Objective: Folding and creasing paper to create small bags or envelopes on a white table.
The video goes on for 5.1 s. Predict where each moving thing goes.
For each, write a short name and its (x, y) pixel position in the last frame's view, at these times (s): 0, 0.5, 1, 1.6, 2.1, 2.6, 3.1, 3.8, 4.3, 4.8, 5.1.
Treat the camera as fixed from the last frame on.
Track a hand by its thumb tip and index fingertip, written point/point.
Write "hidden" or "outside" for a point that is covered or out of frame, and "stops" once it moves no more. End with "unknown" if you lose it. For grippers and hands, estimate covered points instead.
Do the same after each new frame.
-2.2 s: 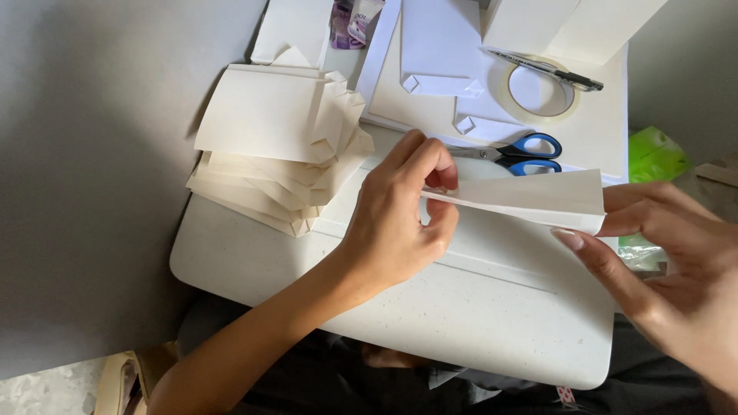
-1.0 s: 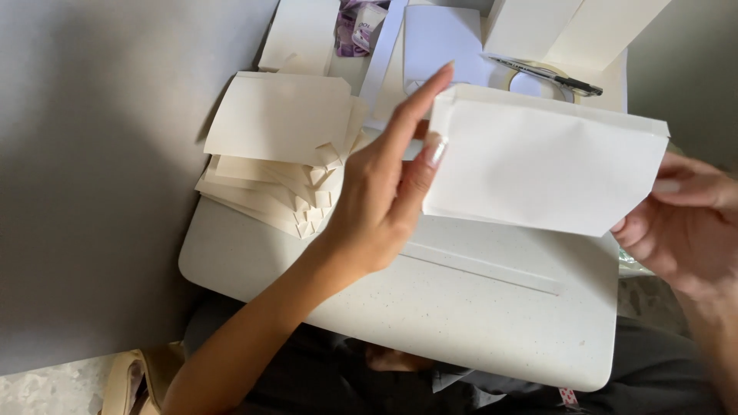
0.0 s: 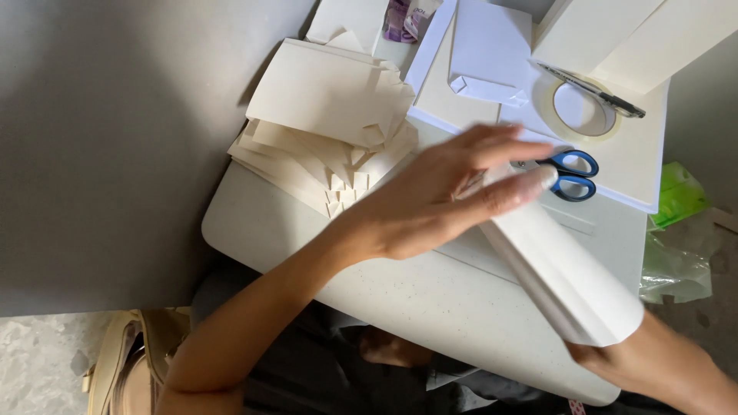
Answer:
white paper bag: (551, 259) (567, 257) (630, 286) (608, 261) (595, 239) (605, 246) (601, 250) (584, 244) (571, 236) (549, 209) (526, 222)
left hand: (525, 177)/(546, 147) (535, 182)/(520, 191) (548, 279)/(585, 233) (555, 262)/(591, 242) (574, 269)/(592, 248) (577, 269)/(601, 249) (579, 292)/(603, 252) (567, 247)/(570, 237) (554, 236)/(564, 218) (478, 126)/(473, 143) (470, 127)/(481, 141)

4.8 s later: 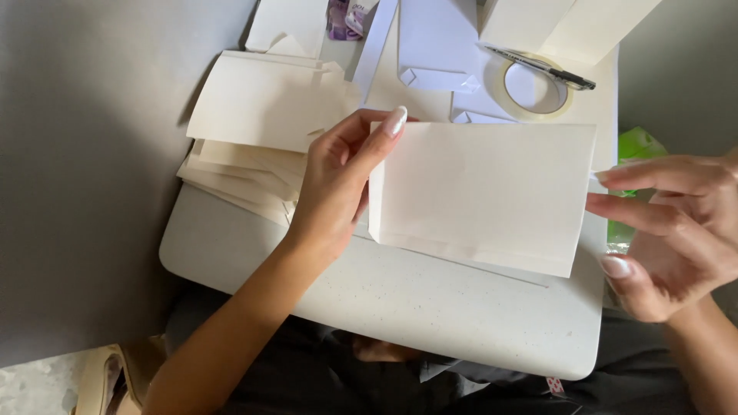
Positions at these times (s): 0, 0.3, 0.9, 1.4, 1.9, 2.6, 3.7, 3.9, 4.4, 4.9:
white paper bag: (482, 196) (469, 211) (536, 207) (553, 192) (533, 209) (530, 216) (528, 239) (528, 238) (554, 235) (543, 239)
left hand: (402, 121)/(404, 139) (393, 124)/(413, 135) (465, 209)/(472, 165) (467, 210)/(472, 187) (499, 269)/(510, 272) (474, 217)/(496, 206) (493, 254)/(522, 237) (488, 249)/(522, 231) (524, 247)/(553, 228) (520, 254)/(530, 244)
right hand: (606, 254)/(595, 204) (530, 282)/(552, 286) (645, 192)/(647, 188) (651, 231)/(703, 170) (647, 215)/(657, 188) (582, 264)/(621, 197) (572, 265)/(564, 240) (569, 263)/(569, 240) (593, 258)/(584, 247) (579, 262)/(570, 246)

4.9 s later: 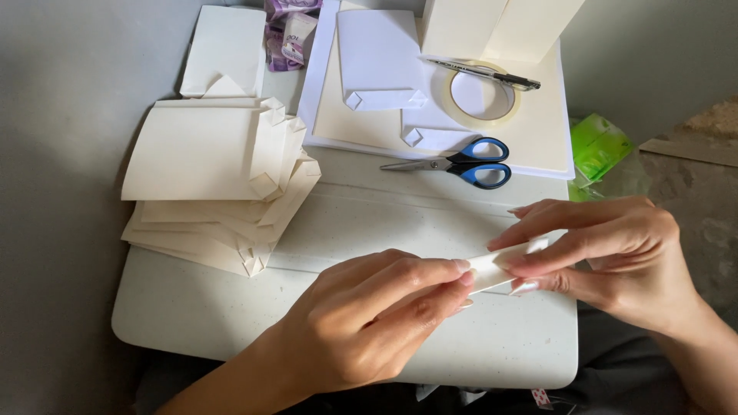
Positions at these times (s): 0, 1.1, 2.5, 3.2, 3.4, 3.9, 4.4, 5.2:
white paper bag: (484, 271) (465, 277) (471, 245) (464, 205) (487, 209) (493, 187) (473, 149) (567, 14)
left hand: (455, 300)/(464, 286) (443, 279)/(443, 267) (427, 262)/(424, 203) (414, 262)/(433, 263) (428, 251)/(440, 255) (384, 219)/(389, 184) (405, 235)/(388, 174) (419, 251)/(428, 210)
right hand: (529, 285)/(519, 269) (505, 269)/(504, 250) (535, 186)/(526, 161) (574, 206)/(552, 185) (576, 202)/(569, 189) (562, 229)/(578, 175) (535, 194)/(523, 156) (578, 38)/(587, 14)

